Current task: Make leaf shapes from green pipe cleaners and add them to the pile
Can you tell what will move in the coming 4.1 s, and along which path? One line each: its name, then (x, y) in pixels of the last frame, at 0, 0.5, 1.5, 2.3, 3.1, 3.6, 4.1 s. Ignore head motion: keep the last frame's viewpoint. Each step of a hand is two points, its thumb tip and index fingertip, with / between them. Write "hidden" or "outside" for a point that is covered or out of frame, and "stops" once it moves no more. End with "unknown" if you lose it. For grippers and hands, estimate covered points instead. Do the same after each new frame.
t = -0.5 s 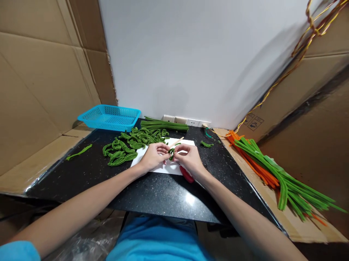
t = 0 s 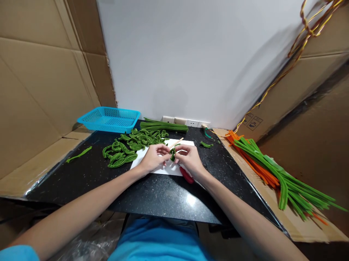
left hand: (174, 157)/(171, 153) (173, 160)/(174, 158) (175, 154)/(172, 155) (178, 155)/(174, 163) (172, 155)/(166, 163) (172, 151)/(169, 150) (173, 154)/(171, 150)

